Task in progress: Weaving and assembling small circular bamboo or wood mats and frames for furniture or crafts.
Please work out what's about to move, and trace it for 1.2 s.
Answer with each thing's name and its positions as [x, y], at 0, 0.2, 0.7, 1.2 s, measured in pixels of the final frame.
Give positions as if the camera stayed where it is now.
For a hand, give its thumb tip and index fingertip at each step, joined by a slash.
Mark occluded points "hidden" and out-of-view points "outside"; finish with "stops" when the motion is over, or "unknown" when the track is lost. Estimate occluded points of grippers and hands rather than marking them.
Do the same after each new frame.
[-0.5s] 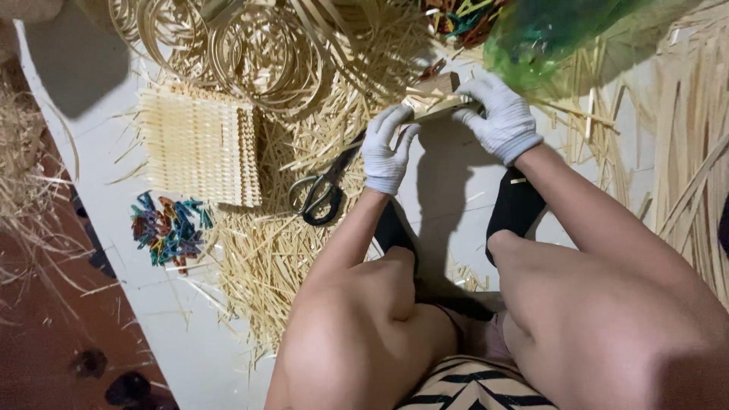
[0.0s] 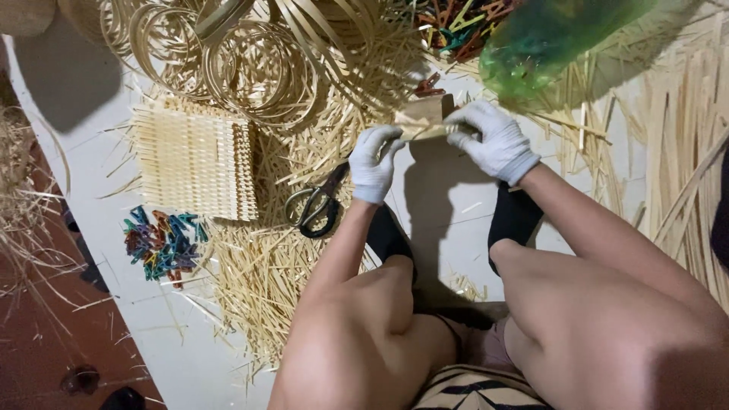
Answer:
circular bamboo strip frame: [425, 123] [422, 142] [439, 134] [443, 126]
left hand: [401, 145]/[396, 134] [398, 165]/[385, 146] [410, 191]/[402, 168] [414, 182]/[422, 169]
right hand: [447, 143]/[449, 126] [436, 166]/[437, 154] [446, 167]/[448, 161] [431, 166]/[424, 161]

